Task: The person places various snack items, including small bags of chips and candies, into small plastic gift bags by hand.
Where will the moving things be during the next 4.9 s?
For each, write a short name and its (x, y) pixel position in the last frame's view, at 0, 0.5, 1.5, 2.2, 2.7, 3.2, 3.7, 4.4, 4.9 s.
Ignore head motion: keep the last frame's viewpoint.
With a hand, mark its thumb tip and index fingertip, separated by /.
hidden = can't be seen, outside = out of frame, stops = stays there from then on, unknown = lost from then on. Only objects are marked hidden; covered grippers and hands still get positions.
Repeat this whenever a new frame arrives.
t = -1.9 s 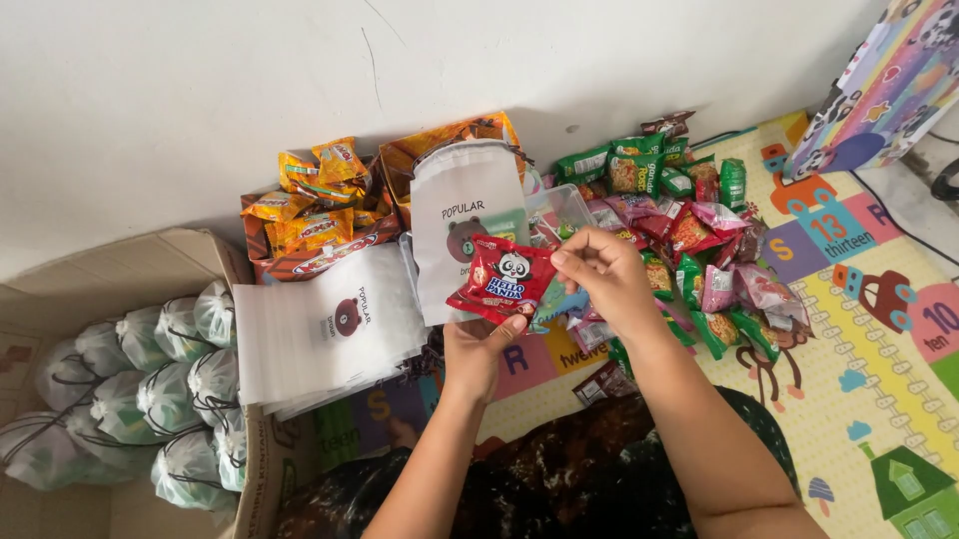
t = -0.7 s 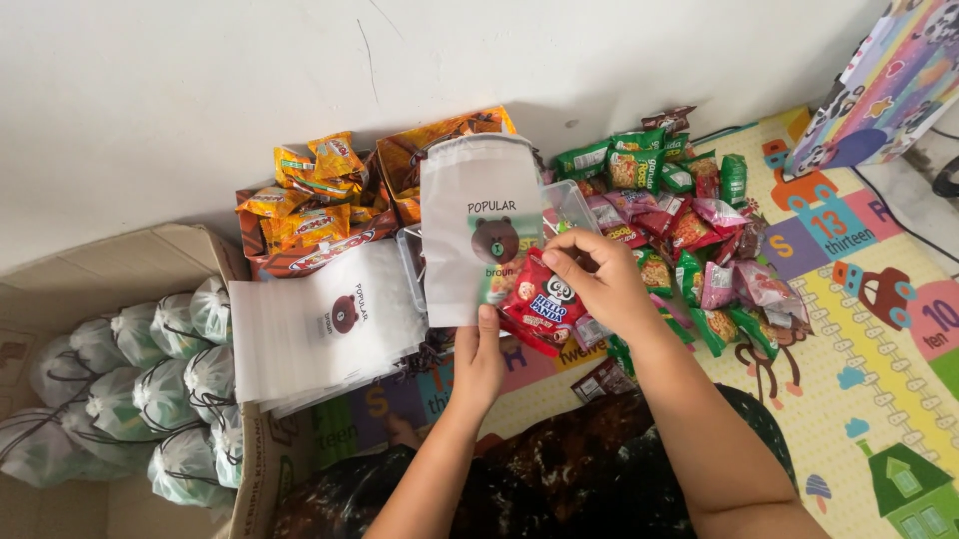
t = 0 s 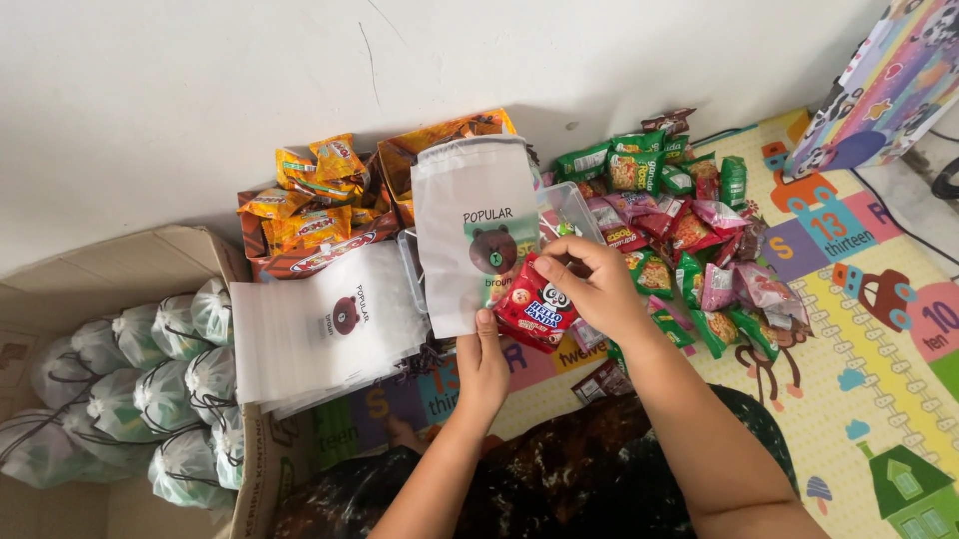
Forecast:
frosted drawstring bag with bear print: (478, 237) (454, 227) (473, 234) (510, 270) (540, 301) (525, 284) (529, 283) (517, 277) (515, 278)
red Hello Panda snack packet: (538, 305) (520, 300) (613, 259) (697, 234) (643, 286) (551, 257) (498, 253) (482, 240) (472, 244)
left hand: (484, 307)/(481, 281) (457, 303)/(468, 279) (490, 302)/(447, 275) (452, 317)/(461, 273) (471, 330)/(485, 301) (461, 309)/(470, 302) (477, 298)/(483, 299) (464, 282)/(480, 291) (456, 284)/(447, 277)
right hand: (537, 260)/(536, 267) (547, 274)/(545, 270) (616, 231)/(614, 217) (728, 234)/(743, 198) (660, 301)/(659, 261) (578, 301)/(578, 252) (571, 276)/(562, 242) (611, 313)/(591, 300) (584, 239)/(549, 241)

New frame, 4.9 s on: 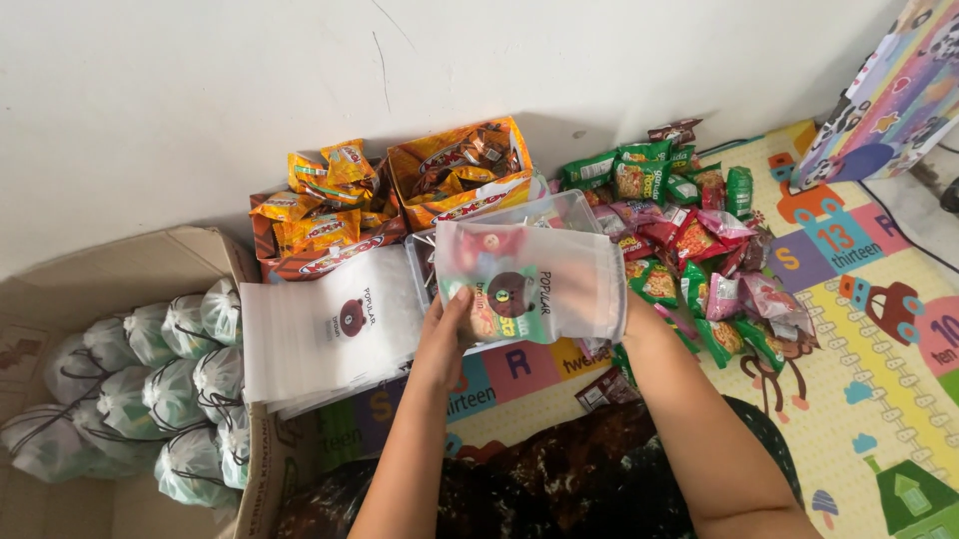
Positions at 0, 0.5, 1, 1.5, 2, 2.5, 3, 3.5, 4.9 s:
frosted drawstring bag with bear print: (529, 283) (512, 261) (496, 246) (441, 227) (404, 221) (410, 225) (443, 229) (490, 252) (475, 244)
red Hello Panda snack packet: (487, 249) (456, 247) (433, 265) (384, 243) (346, 243) (353, 244) (383, 246) (439, 264) (429, 251)
brown and orange wrapped chocolate snack: hidden hidden hidden hidden (499, 143) (502, 156) (592, 213) (531, 281) (517, 304)
left hand: (470, 288)/(460, 280) (465, 282)/(456, 273) (483, 285)/(450, 259) (410, 274)/(435, 264) (372, 273)/(398, 245) (375, 272)/(405, 248) (411, 273)/(431, 260) (477, 299)/(441, 279) (484, 296)/(417, 272)
right hand: (600, 245)/(565, 247) (583, 260)/(580, 252) (586, 234)/(607, 209) (532, 256)/(533, 231) (516, 154)/(509, 141) (501, 153)/(503, 142) (630, 229)/(637, 204) (546, 311)/(550, 314) (545, 294)/(548, 298)

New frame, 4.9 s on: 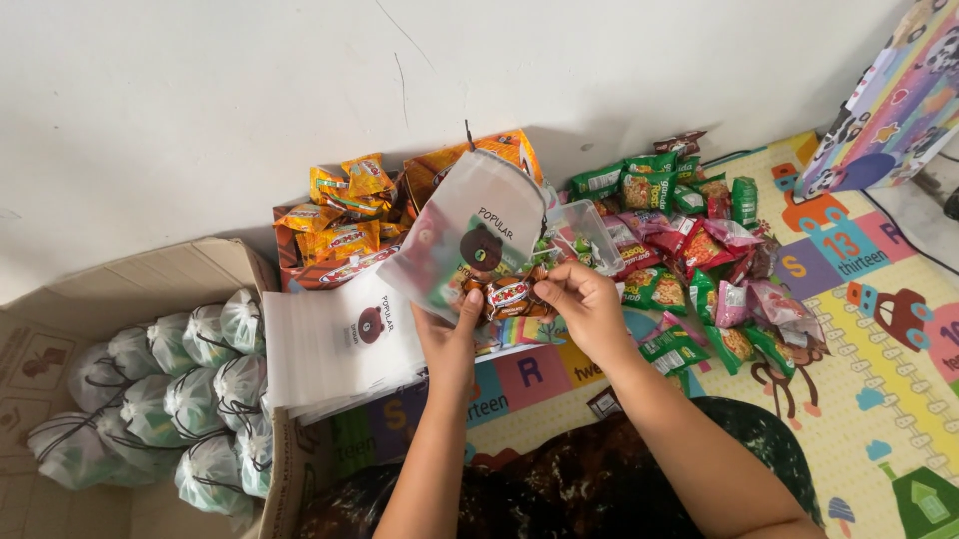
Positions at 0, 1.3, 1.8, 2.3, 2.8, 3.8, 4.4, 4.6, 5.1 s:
frosted drawstring bag with bear print: (469, 237) (473, 260) (521, 293) (524, 292) (526, 296) (539, 307) (534, 318) stops
red Hello Panda snack packet: (424, 244) (414, 247) (471, 265) (473, 264) (473, 271) (476, 286) hidden hidden hidden
brown and orange wrapped chocolate snack: (509, 295) (635, 224) (596, 265) (566, 260) (544, 269) (517, 288) (509, 297) (508, 299) (494, 298)
left hand: (477, 285)/(414, 265) (415, 282)/(419, 280) (458, 292)/(449, 284) (457, 295)/(457, 291) (466, 296)/(464, 296) (489, 311)/(476, 323) (505, 321)/(484, 325) (512, 318)/(485, 323) (521, 312)/(492, 309)
right hand: (537, 285)/(540, 289) (634, 253)/(671, 212) (612, 302)/(619, 239) (583, 302)/(599, 242) (569, 302)/(579, 251) (560, 285)/(574, 279) (563, 276)/(568, 276) (585, 297)/(586, 296) (608, 321)/(602, 320)

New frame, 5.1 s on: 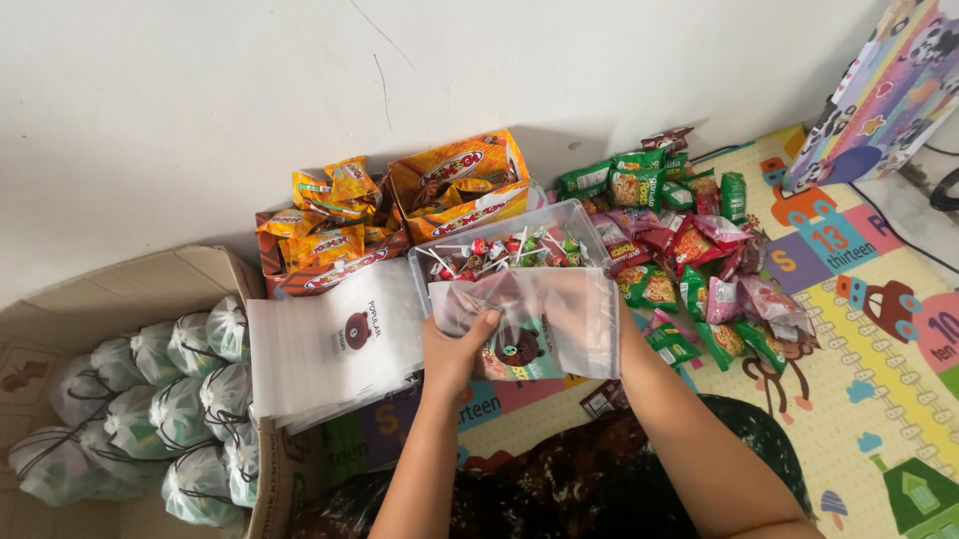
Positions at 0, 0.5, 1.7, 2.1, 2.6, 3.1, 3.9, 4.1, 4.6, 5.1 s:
frosted drawstring bag with bear print: (526, 322) (528, 321) (521, 297) (445, 245) (414, 242) (424, 246) (483, 263) (490, 262) (515, 278) (522, 278)
brown and orange wrapped chocolate snack: (487, 299) (481, 300) (475, 290) (387, 276) (355, 279) (365, 279) (429, 281) (434, 278) (458, 283) (465, 280)
green lollipop: hidden hidden hidden hidden hidden (541, 239) (600, 228) (627, 193) (585, 200) (510, 262)
left hand: (513, 314)/(485, 311) (509, 317)/(482, 304) (495, 319)/(480, 287) (406, 289)/(421, 268) (368, 292)/(397, 268) (378, 295)/(408, 272) (442, 296)/(440, 303) (444, 302)/(433, 313) (471, 299)/(467, 291) (473, 311)/(475, 304)
right hand: (601, 320)/(596, 319) (616, 328)/(605, 330) (579, 270)/(582, 284) (610, 230)/(608, 212) (551, 231)/(551, 230) (554, 232)/(554, 226) (622, 204)/(634, 201) (659, 165)/(673, 166) (592, 181)/(602, 178) (534, 227)/(534, 226)

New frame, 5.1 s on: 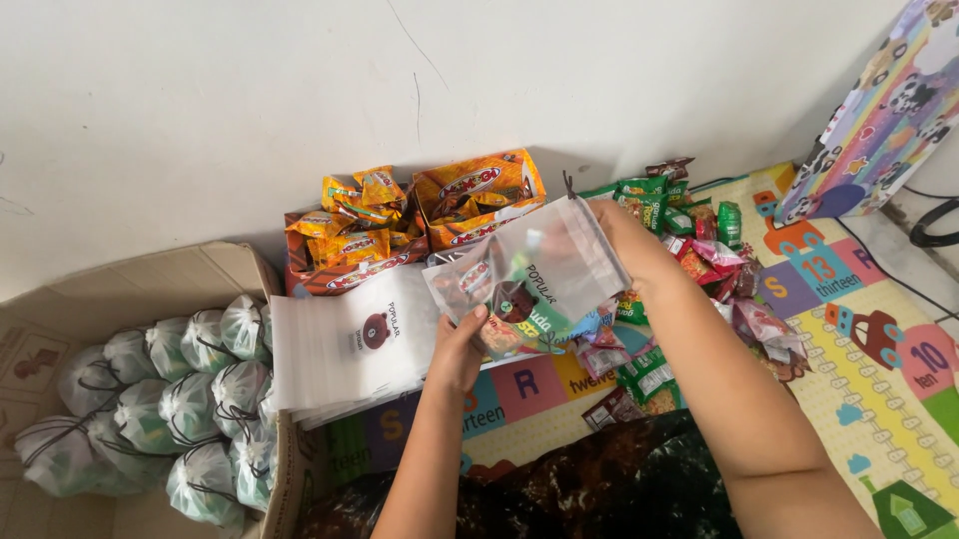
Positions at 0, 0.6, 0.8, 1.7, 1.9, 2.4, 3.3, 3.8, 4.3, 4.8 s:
frosted drawstring bag with bear print: (527, 280) (494, 258) (481, 244) (480, 237) (472, 242) (469, 276) (492, 292) (495, 292) (499, 280) (496, 274)
red Hello Panda snack packet: hidden hidden hidden hidden (469, 245) (454, 273) hidden hidden hidden hidden
brown and orange wrapped chocolate snack: (474, 280) (438, 278) (434, 284) hidden hidden hidden hidden hidden hidden hidden
left hand: (480, 308)/(481, 303) (458, 285)/(469, 276) (461, 288)/(475, 271) (440, 292)/(435, 271) (470, 296)/(434, 266) (462, 316)/(392, 315) (436, 305)/(423, 280) (420, 302)/(409, 283) (393, 299)/(379, 284) (354, 294)/(336, 278)
right hand: (544, 229)/(543, 228) (656, 201)/(644, 184) (554, 290)/(558, 257) (519, 292)/(530, 268) (515, 288)/(524, 263) (518, 288)/(516, 263) (624, 279)/(542, 257) (577, 286)/(555, 270) (633, 243)/(613, 251) (662, 228)/(640, 239)

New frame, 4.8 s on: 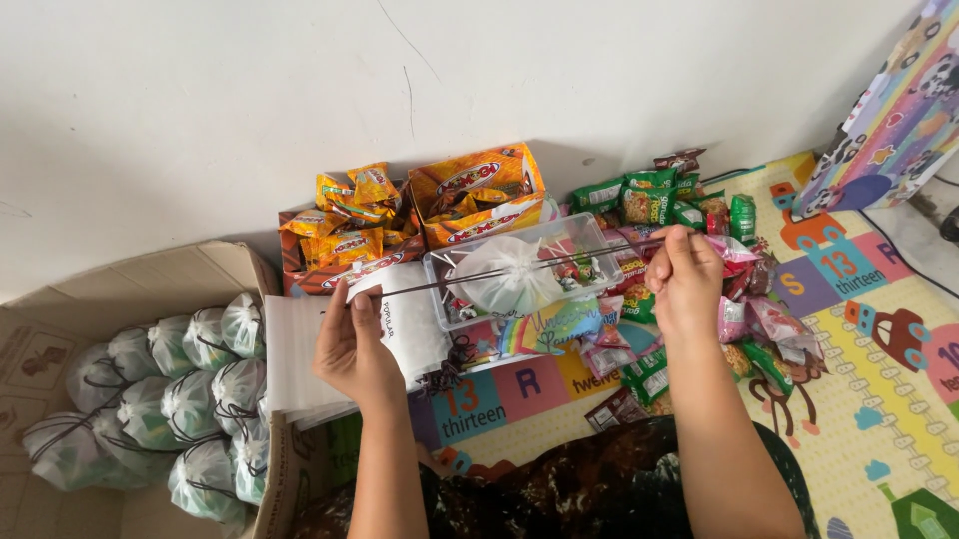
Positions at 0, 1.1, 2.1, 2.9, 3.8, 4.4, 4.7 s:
frosted drawstring bag with bear print: (505, 275) (549, 303) (504, 275) (505, 273) (505, 280) stops
left hand: (360, 297)/(341, 281) (545, 358)/(499, 270) (487, 317)/(454, 297) (458, 327)/(462, 313) (485, 307)/(451, 309) (477, 311)/(447, 303) (476, 320)/(447, 308)
right hand: (679, 227)/(656, 238) (565, 270)/(581, 253) (549, 290)/(557, 276) (563, 292)/(568, 288) (523, 301)/(552, 284) (531, 311)/(550, 284) (540, 316)/(548, 284)

